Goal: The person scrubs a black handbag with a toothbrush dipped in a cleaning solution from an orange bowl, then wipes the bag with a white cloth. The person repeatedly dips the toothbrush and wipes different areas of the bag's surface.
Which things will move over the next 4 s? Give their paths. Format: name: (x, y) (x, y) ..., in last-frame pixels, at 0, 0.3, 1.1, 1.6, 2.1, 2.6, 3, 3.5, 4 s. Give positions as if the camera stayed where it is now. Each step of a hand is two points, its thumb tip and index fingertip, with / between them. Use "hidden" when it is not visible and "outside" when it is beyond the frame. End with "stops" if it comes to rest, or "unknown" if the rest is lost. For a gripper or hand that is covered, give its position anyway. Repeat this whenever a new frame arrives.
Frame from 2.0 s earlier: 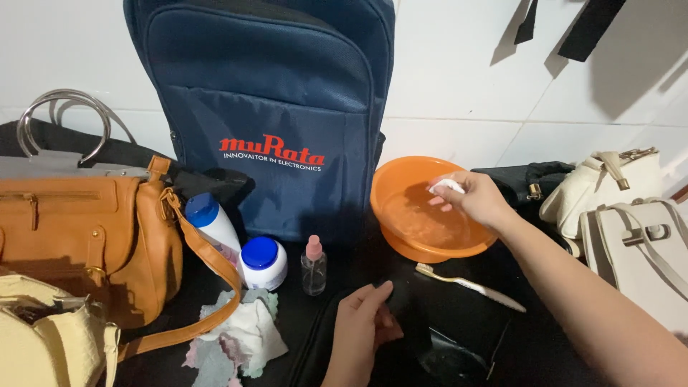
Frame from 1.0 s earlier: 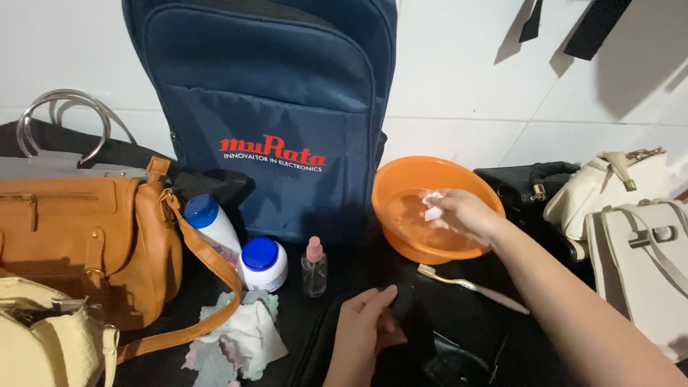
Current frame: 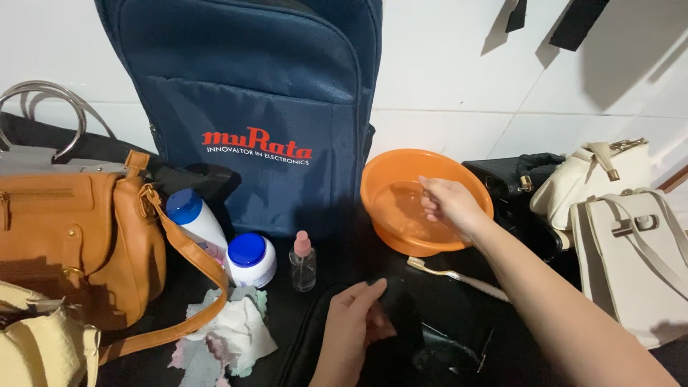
white cloth: (432, 197) (432, 205) (433, 198) (429, 195) (425, 192) (429, 186) (432, 182) (436, 175) (438, 193)
right hand: (419, 178)/(416, 193) (424, 194)/(410, 183) (432, 187)/(415, 187) (443, 204)/(439, 191) (433, 183)/(414, 183) (435, 185)/(441, 191) (439, 171)/(458, 192) (440, 153)/(441, 182) (449, 193)/(440, 196)

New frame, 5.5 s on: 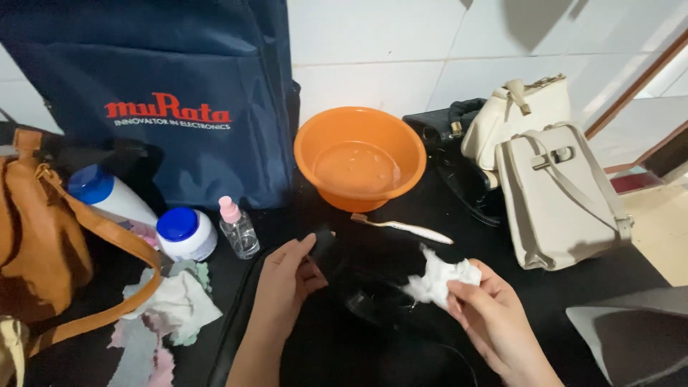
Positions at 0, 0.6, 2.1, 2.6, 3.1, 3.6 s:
white cloth: (441, 279) (447, 304) (362, 266) (369, 272) (435, 210) (335, 272)
black handbag with wide strap: (339, 310) (345, 310) (332, 317) (334, 317) (331, 314) (333, 323)
left hand: (314, 236)/(305, 262) (320, 236)/(318, 258) (337, 254)/(346, 266) (332, 251)/(346, 258) (303, 231)/(334, 231) (336, 250)/(350, 227)
right hand: (451, 281)/(460, 281) (452, 295)/(447, 266) (369, 259)/(381, 263) (379, 267)/(377, 277) (444, 211)/(456, 217) (344, 264)/(352, 262)

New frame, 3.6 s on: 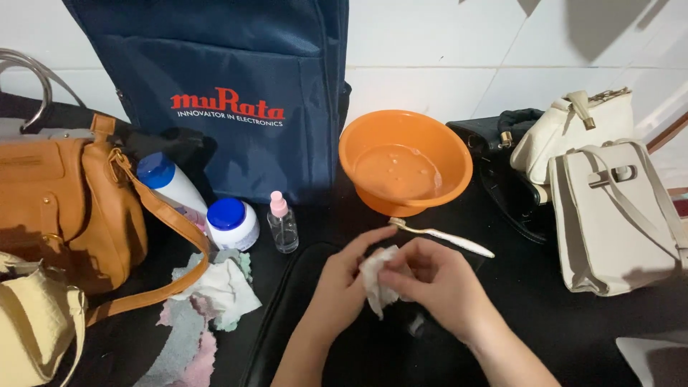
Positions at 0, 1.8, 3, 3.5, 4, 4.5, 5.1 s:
white cloth: (377, 276) hidden outside outside outside outside outside
black handbag with wide strap: (374, 328) (377, 327) (393, 371) (369, 343) (369, 340) (367, 360) (364, 358)
left hand: (381, 254)/(395, 233) (338, 228)/(351, 210) (453, 373)/outside (443, 366)/outside (434, 363)/(432, 385) outside outside

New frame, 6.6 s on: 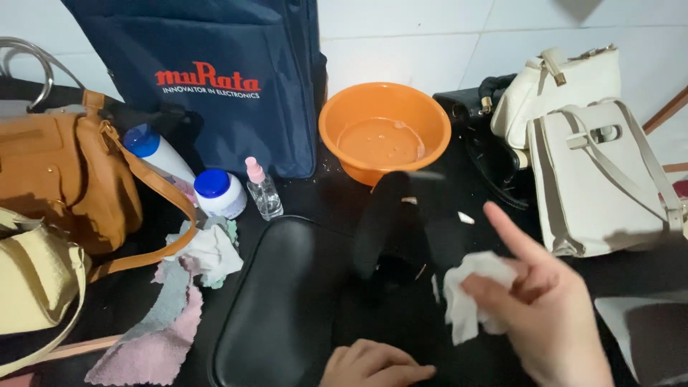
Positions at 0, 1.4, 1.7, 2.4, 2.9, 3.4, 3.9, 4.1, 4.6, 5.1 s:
white cloth: (475, 292) (432, 322) (439, 269) (453, 164) (457, 156) (434, 122) (435, 135) (439, 137) (439, 137) hidden
toothbrush: (430, 205) (430, 205) (430, 205) (430, 205) (430, 205) (430, 205) (430, 205) (430, 205) (419, 200) (407, 142)
black handbag with wide strap: (328, 303) (333, 282) (332, 274) (331, 270) (330, 273) stops
left hand: outside/(437, 371) (402, 314)/(406, 311) (370, 280)/(393, 278) (302, 253)/(331, 260) (305, 255)/(331, 262) (310, 261)/(336, 267) (307, 257)/(333, 263) (306, 254)/(334, 262) (308, 258)/(332, 264) (310, 258)/(334, 261)
right hand: (469, 280)/(492, 208) (424, 318)/(435, 313) unknown

